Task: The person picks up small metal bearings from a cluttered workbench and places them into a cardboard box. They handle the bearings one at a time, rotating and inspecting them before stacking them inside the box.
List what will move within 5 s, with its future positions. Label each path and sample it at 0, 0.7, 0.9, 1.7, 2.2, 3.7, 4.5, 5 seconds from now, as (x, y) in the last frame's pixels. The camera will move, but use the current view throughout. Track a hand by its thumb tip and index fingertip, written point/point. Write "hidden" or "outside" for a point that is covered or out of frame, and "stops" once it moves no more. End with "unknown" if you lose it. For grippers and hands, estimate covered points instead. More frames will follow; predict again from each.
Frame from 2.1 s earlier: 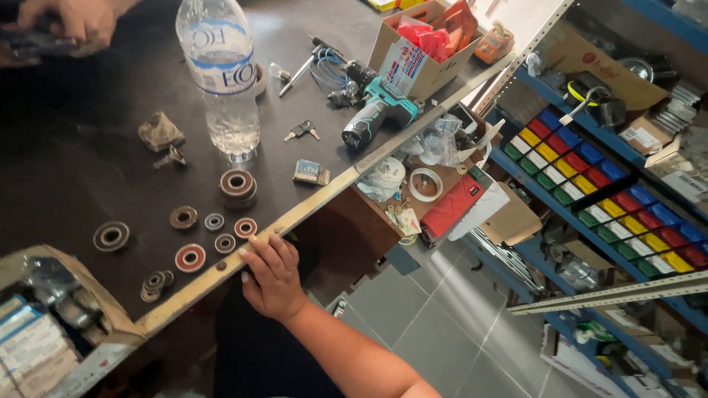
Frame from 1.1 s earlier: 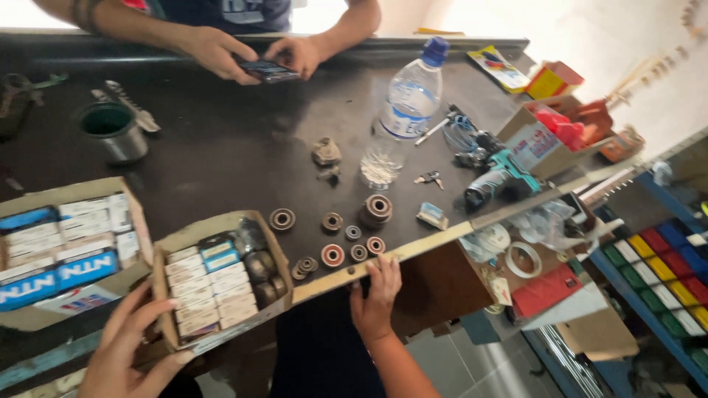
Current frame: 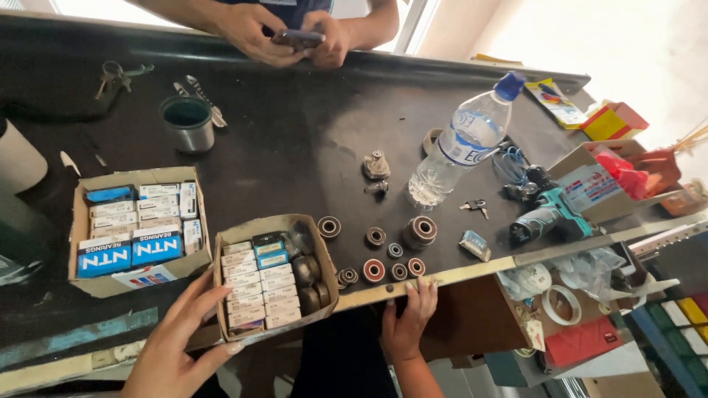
small orange-sealed bearing: (416, 266) (416, 266) (416, 266) (416, 266) (417, 266) (419, 264) (308, 289) (234, 258)
left hand: (236, 344)/(233, 287) (239, 341)/(235, 295) (238, 340)/(236, 298) (237, 349)/(232, 292) (238, 344)/(233, 283) (294, 217)/(271, 212) (291, 239)/(295, 206) (266, 167)/(268, 144)
right hand: (393, 303)/(408, 287) (382, 300)/(409, 287) (381, 299)/(410, 288) (419, 285)/(425, 258) (415, 275)/(421, 253) (414, 276)/(436, 253) (303, 305)/(310, 272) (231, 277)/(233, 248)

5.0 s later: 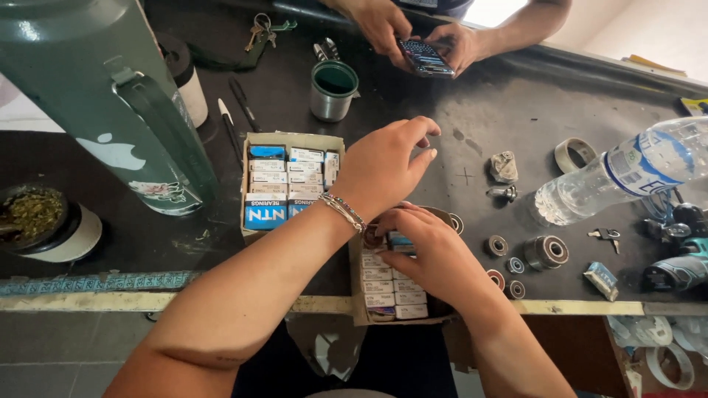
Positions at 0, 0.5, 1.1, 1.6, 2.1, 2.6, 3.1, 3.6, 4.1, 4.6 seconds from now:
small orange-sealed bearing: (374, 237) (371, 230) (374, 232) (449, 266) (537, 253) (532, 285) (540, 272) (454, 269) (454, 267) hidden
small dark metal bearing: (517, 290) (517, 290) (517, 290) (517, 290) (517, 290) (513, 287) (537, 276) (451, 278) (452, 274) hidden
left hand: (429, 153)/(436, 129) (430, 168)/(436, 155) (419, 151)/(429, 139) (418, 150)/(426, 139) (448, 220)/(469, 175) (432, 271)/(488, 222) (434, 281)/(468, 229) (440, 255)/(467, 220) (431, 279)/(484, 235) (439, 268)/(472, 218)
right hand: (374, 256)/(382, 229) (546, 272)/(562, 264) (373, 243)/(381, 225) (442, 285)/(464, 262) (534, 271)/(538, 257) (508, 300)/(517, 276) (530, 286)/(559, 262) (449, 292)/(462, 256) (453, 286)/(465, 255) (513, 294)/(529, 274)

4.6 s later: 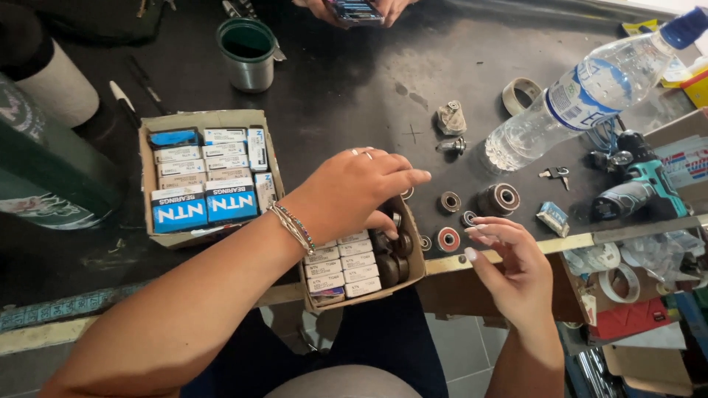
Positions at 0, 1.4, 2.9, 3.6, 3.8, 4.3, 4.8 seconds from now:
small blue-sealed bearing: (469, 219) (398, 190) hidden hidden hidden hidden hidden
larger red-sealed bearing: (448, 239) hidden (435, 243) (371, 270) (372, 271) (381, 265) (374, 280)
left hand: (390, 238)/(416, 180) (384, 195)/(403, 156) (388, 163)/(395, 142) (383, 163)/(395, 145) (380, 164)/(391, 148) (385, 160)/(393, 139) (386, 163)/(393, 139)
right hand: (467, 252)/(479, 229) (402, 203)/(424, 183) (432, 269)/(462, 210) (379, 289)/(372, 263) (375, 285)/(362, 274) (389, 281)/(370, 264) (385, 287)/(368, 269)

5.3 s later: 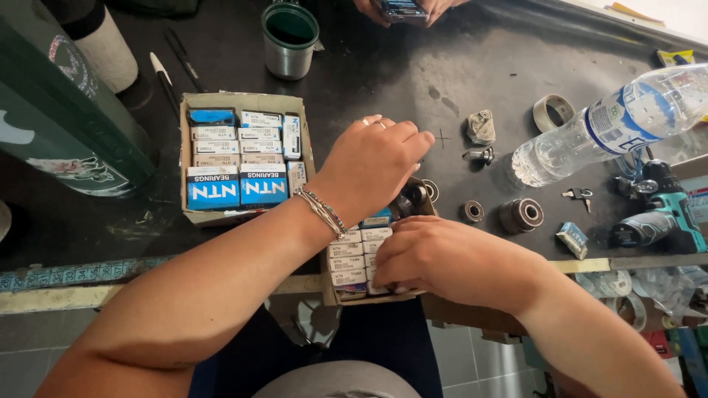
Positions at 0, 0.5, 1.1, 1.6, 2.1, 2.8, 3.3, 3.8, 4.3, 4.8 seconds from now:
larger red-sealed bearing: (396, 283) (408, 273) stops
brown metal bearing: (472, 211) (472, 211) (472, 211) (472, 211) (476, 210) (406, 246) (393, 248) (410, 251) (416, 252) (423, 244)
left hand: (417, 164)/(427, 142) (418, 164)/(423, 147) (414, 167)/(420, 146) (414, 157)/(422, 138) (413, 150)/(419, 132) (412, 150)/(418, 130) (413, 149)/(416, 133) (408, 148)/(417, 136) (405, 147)/(414, 140) (406, 149)/(411, 144)
right hand: (397, 296)/(383, 289) (421, 281)/(409, 279) (409, 286)/(403, 273) (450, 270)/(448, 238) (465, 226)/(474, 195) (409, 255)/(406, 231) (386, 269)/(387, 236) (423, 261)/(398, 248) (430, 268)/(397, 253) (430, 266)/(420, 235)

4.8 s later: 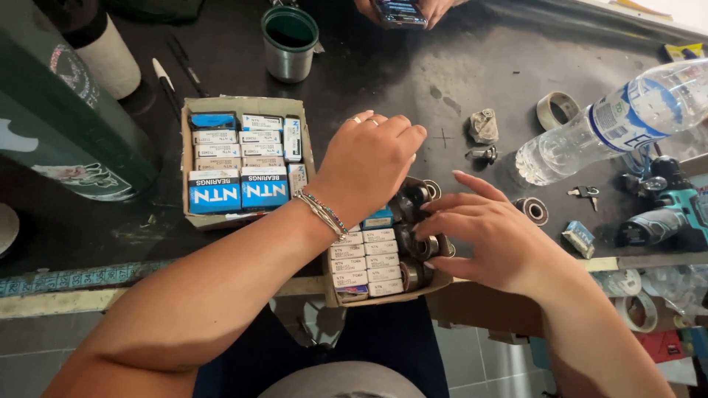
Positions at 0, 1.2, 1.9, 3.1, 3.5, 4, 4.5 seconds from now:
wide black-sealed bearing: (430, 190) (430, 190) (461, 184) (423, 227) (421, 231) (413, 237) (414, 234)
left hand: (407, 150)/(411, 145) (411, 156)/(420, 134) (407, 154)/(414, 133) (412, 252)/(438, 218) (412, 253)/(433, 228) (404, 248)/(443, 206) (398, 244)/(463, 206)
right hand: (432, 268)/(422, 236) (451, 273)/(456, 227) (448, 214)/(463, 159) (486, 262)/(487, 249) (473, 255)/(473, 243) stops

